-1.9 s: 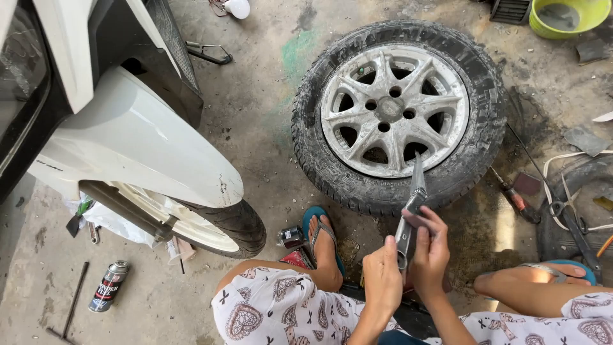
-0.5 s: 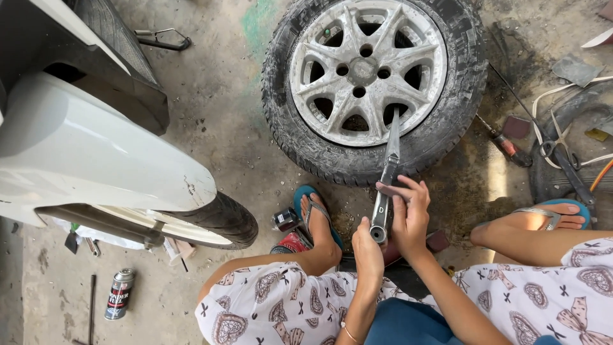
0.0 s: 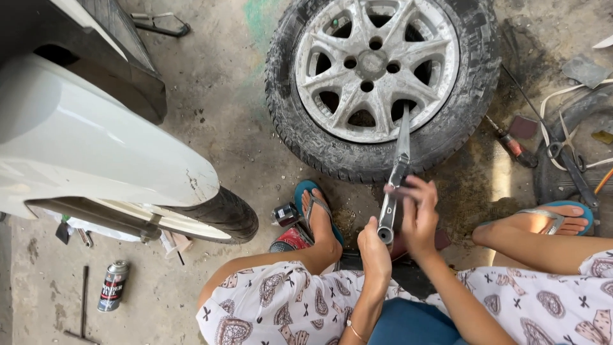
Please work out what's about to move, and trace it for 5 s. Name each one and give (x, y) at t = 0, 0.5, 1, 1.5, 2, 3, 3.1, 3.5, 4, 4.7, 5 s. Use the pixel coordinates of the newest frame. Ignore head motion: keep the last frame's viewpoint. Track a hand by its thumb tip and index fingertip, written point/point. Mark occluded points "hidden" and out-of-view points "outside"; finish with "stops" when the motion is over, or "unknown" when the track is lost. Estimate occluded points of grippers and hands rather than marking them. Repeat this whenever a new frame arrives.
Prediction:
long chrome metal lever: (397, 174) (395, 171) (404, 168) (404, 162) (401, 160) stops
folded maroon sandpaper piece: (404, 193) (439, 194) (392, 202) (438, 185) (403, 183) (438, 178) (437, 182) (431, 198) (432, 175) (404, 177) (403, 178)
left hand: (372, 218)/(385, 241) (376, 213)/(397, 241) (390, 216)/(401, 243) (392, 210)/(406, 226) (378, 203)/(409, 208) (395, 198)/(397, 197) (396, 196)/(394, 191) (419, 197)/(414, 196) (386, 197)/(388, 195) (401, 197)/(409, 193) (403, 195)/(410, 191)
right hand: (407, 197)/(403, 192) (446, 195)/(466, 166) (420, 222)/(390, 205) (439, 189)/(440, 176) (399, 196)/(391, 184) (453, 172)/(449, 165) (452, 174)/(447, 169) (446, 192)/(441, 181) (438, 182)/(435, 168) (413, 194)/(400, 180) (411, 199)/(397, 186)

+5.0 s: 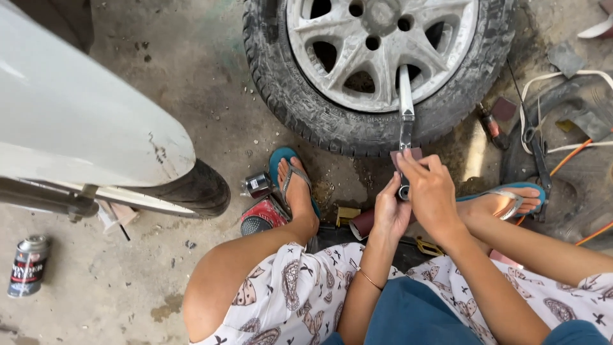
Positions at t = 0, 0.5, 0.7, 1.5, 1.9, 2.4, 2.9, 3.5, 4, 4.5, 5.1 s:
folded maroon sandpaper piece: (406, 156) (408, 159) (407, 163) (407, 154) (405, 152) (408, 171) (402, 151) (406, 159) (401, 145) (402, 166) (402, 180)
right hand: (412, 180)/(398, 164) (415, 178)/(400, 161) (415, 184)/(400, 164) (413, 174)/(400, 159) (410, 169)/(396, 154) (410, 189)/(398, 173) (402, 168)/(395, 153) (407, 175)/(398, 160) (400, 160)/(394, 143) (406, 184)/(392, 167) (407, 199)/(396, 177)

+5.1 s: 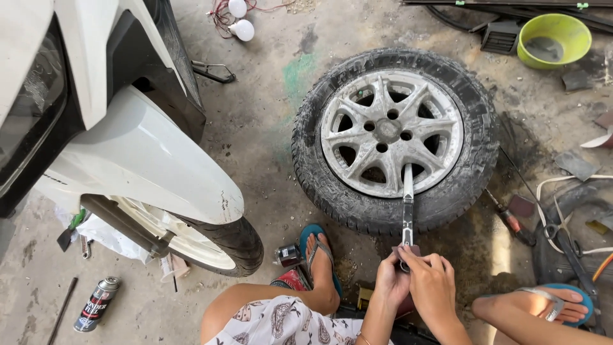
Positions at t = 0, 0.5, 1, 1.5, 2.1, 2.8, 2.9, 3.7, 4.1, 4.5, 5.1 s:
folded maroon sandpaper piece: (406, 253) (412, 252) (413, 251) (410, 246) (404, 234) (407, 242) (407, 233) (409, 245) (407, 240) (406, 235) (407, 247)
left hand: (402, 248)/(406, 247) (402, 245)/(407, 237) (402, 248)/(403, 236) (400, 251)/(400, 239) (382, 245)/(397, 241) (369, 247)/(391, 248) (367, 246)/(390, 246) (371, 245)/(393, 246) (376, 246)/(394, 245) stops
right hand: (412, 271)/(400, 249) (416, 272)/(404, 249) (416, 269)/(405, 248) (412, 265)/(403, 244) (411, 255)/(399, 235) (413, 255)/(402, 240) (413, 253)/(402, 235) (416, 264)/(405, 248) (407, 259)/(401, 238) (414, 259)/(403, 234) (412, 276)/(402, 247)

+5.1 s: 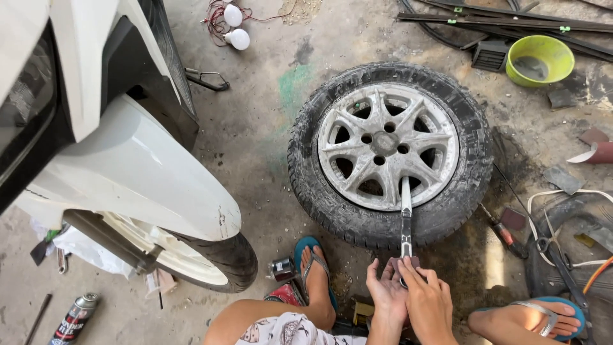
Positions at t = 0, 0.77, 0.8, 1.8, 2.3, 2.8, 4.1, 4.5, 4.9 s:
folded maroon sandpaper piece: (405, 263) (406, 265) (404, 263) (401, 260) (403, 262) (405, 245) (403, 246) (402, 241) (403, 237)
right hand: (411, 292)/(401, 262) (412, 286)/(399, 260) (413, 284)/(399, 258) (407, 285)/(395, 258) (407, 283)/(397, 262) (410, 259)/(400, 244) (407, 259)/(398, 248) (407, 252)/(396, 242) (406, 247)/(397, 238)

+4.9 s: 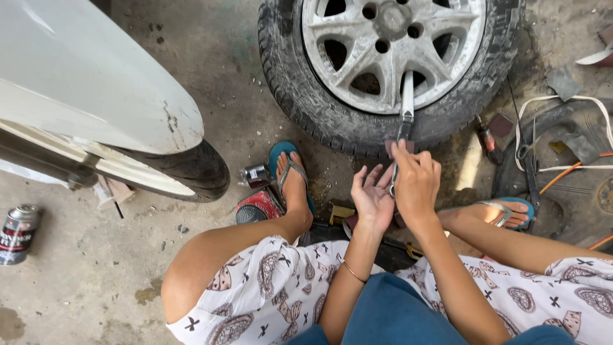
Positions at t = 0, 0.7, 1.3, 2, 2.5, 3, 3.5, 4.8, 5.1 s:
folded maroon sandpaper piece: (399, 148) (463, 165) (510, 178) (508, 175) (497, 172) (490, 170) (448, 173) (440, 114) (429, 144)
left hand: (364, 166)/(380, 166) (410, 179)/(392, 156) (444, 188)/(416, 149) (403, 175)/(381, 148) (439, 194)/(440, 172) (437, 189)/(433, 195) (425, 184)/(424, 174) (412, 174)/(376, 144) (401, 169)/(361, 146)
right hand: (401, 159)/(392, 148) (475, 171)/(474, 161) (525, 184)/(518, 173) (521, 181)/(516, 172) (510, 181)/(504, 169) (502, 176)/(497, 165) (456, 174)/(451, 165) (435, 115)/(450, 100) (437, 142)/(434, 132)

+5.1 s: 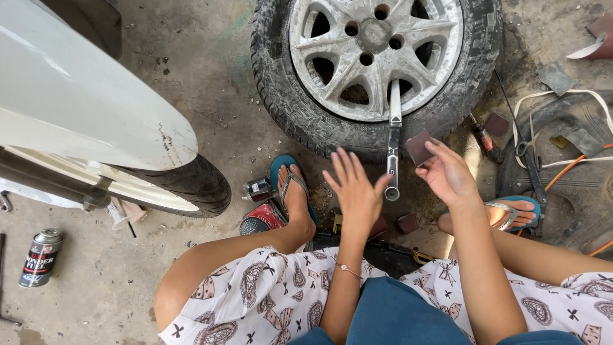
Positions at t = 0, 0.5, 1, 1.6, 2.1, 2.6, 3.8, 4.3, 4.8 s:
folded maroon sandpaper piece: (420, 148) (402, 163) (399, 175) (396, 156) (401, 179) (397, 153) (415, 161) (406, 171) (428, 180)
left hand: (393, 173)/(355, 154) (382, 181)/(393, 179) (388, 177)/(392, 173) (388, 178)/(390, 176) (388, 180)/(391, 176) (386, 177)/(391, 173) (377, 171)/(380, 164) (405, 180)/(398, 168) (414, 182)/(415, 173)
right hand: (428, 145)/(425, 136) (402, 169)/(396, 165) (399, 181)/(394, 174) (397, 162)/(391, 157) (400, 185)/(392, 182) (397, 157)/(390, 155) (420, 159)/(423, 148) (409, 173)/(403, 168) (428, 172)/(420, 164)

